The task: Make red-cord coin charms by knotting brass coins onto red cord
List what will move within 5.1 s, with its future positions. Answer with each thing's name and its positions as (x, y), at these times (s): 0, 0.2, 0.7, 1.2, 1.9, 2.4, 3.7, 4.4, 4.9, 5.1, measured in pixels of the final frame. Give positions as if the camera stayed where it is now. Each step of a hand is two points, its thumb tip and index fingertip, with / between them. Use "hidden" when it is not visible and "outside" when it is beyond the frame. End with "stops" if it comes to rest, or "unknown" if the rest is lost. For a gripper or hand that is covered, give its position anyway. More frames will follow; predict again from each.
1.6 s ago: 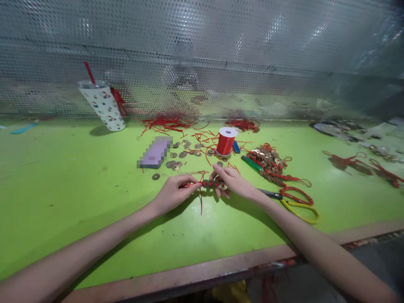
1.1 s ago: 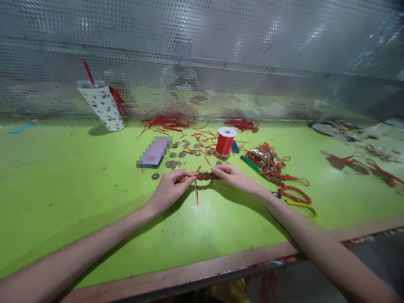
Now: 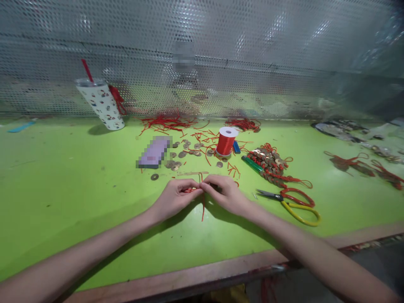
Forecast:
red-cord brass coin charm: (201, 187) (201, 186) (204, 187) (207, 186) (210, 187) (212, 179) stops
left hand: (204, 190)/(205, 195) (204, 189)/(205, 193) (208, 194)/(205, 196) (207, 191)/(205, 196) (189, 190)/(200, 196) (195, 178)/(199, 171) (199, 179)/(197, 183) (202, 179)/(195, 182) (202, 177)/(201, 182) (202, 180)/(199, 187)
right hand: (200, 185)/(204, 195) (201, 184)/(201, 188) (201, 179)/(205, 185) (202, 177)/(205, 183) (217, 161)/(204, 179) (207, 177)/(208, 178) (203, 183)/(201, 178) stops

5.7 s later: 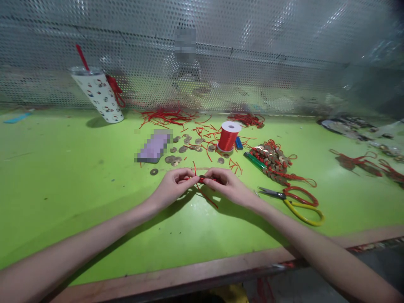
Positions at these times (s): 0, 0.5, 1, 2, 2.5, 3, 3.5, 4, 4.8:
left hand: (204, 179)/(197, 185) (203, 180)/(194, 188) (200, 177)/(192, 186) (198, 174)/(192, 181) (196, 171)/(190, 181) (207, 188)/(208, 190) (209, 189)/(204, 192) (207, 192)/(202, 197) (196, 180)/(196, 183)
right hand: (202, 180)/(205, 188) (201, 180)/(205, 189) (202, 180)/(205, 188) (202, 186)/(200, 177) (202, 184)/(201, 182) (200, 179)/(199, 182) (203, 174)/(203, 180) (203, 176)/(202, 181) (208, 168)/(202, 175)

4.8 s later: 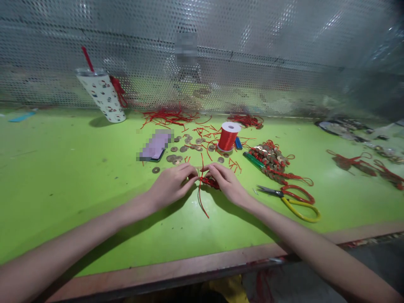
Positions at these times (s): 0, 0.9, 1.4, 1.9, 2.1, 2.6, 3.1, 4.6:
red-cord brass coin charm: (209, 181) (205, 181) (200, 176) (199, 172) (205, 177) (199, 174) (198, 177) (198, 189)
left hand: (197, 178)/(197, 181) (202, 171)/(202, 177) (195, 159)/(194, 165) (193, 170)/(199, 167) (192, 193)/(206, 192) (194, 192)/(203, 188) (197, 193)/(204, 190) (198, 202)/(201, 205)
right hand: (208, 166)/(202, 173) (200, 176)/(202, 170) (200, 175)/(196, 178) (204, 172)/(204, 180) (206, 169)/(206, 173) (196, 163)/(195, 166) (198, 172)/(190, 172) (155, 173)/(159, 170)

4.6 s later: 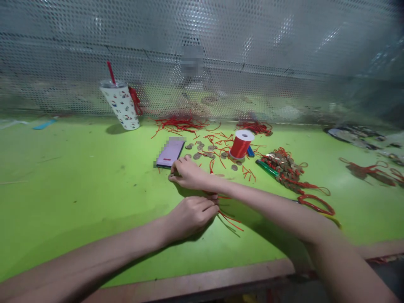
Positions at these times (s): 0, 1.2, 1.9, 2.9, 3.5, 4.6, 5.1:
red-cord brass coin charm: (214, 196) (213, 184) (211, 181) (213, 180) stops
brass coin: (172, 178) hidden hidden (218, 179) (221, 181) stops
left hand: (215, 210)/(217, 213) (214, 208)/(220, 209) (213, 207)/(218, 207) (219, 202)/(222, 205) (221, 192)/(222, 196) (219, 188)/(220, 188) (220, 191)/(223, 195)
right hand: (170, 179)/(173, 176) (213, 172)/(208, 168) (207, 165)/(206, 161) (218, 178)/(216, 177) (220, 180)/(215, 181) (222, 180)/(222, 182) (222, 183)/(222, 181)

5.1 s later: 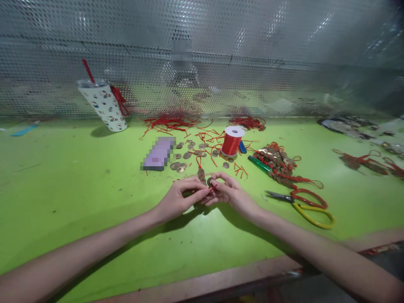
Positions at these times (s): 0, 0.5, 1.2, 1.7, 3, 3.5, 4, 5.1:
brass coin: (210, 182) (209, 183) (211, 179) (208, 183) (209, 193) (211, 194) hidden hidden
left hand: (209, 191)/(213, 195) (210, 193)/(212, 195) (207, 186)/(207, 189) (206, 188)/(208, 191) (208, 195)/(211, 196) (210, 197)/(212, 195) (206, 199)/(208, 200) (202, 200)/(209, 186)
right hand: (210, 183)/(212, 181) (210, 184)/(211, 182) (211, 177)/(208, 180) (210, 180)/(209, 179) (212, 196)/(213, 201) (213, 194)/(215, 199) (216, 198)/(218, 205) (209, 191)/(208, 190)

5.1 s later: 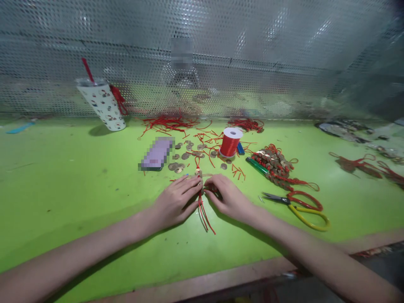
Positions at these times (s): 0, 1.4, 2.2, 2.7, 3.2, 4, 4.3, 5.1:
left hand: (199, 201)/(207, 187) (203, 214)/(203, 204) (194, 197)/(196, 198) (207, 207)/(202, 201) (202, 199)/(202, 198) stops
right hand: (207, 191)/(205, 191) (205, 201)/(208, 201) (209, 191)/(209, 194) (202, 192)/(203, 196) (206, 193)/(205, 192) (202, 199)/(207, 202) (203, 196)/(203, 194) (203, 193)/(202, 194)

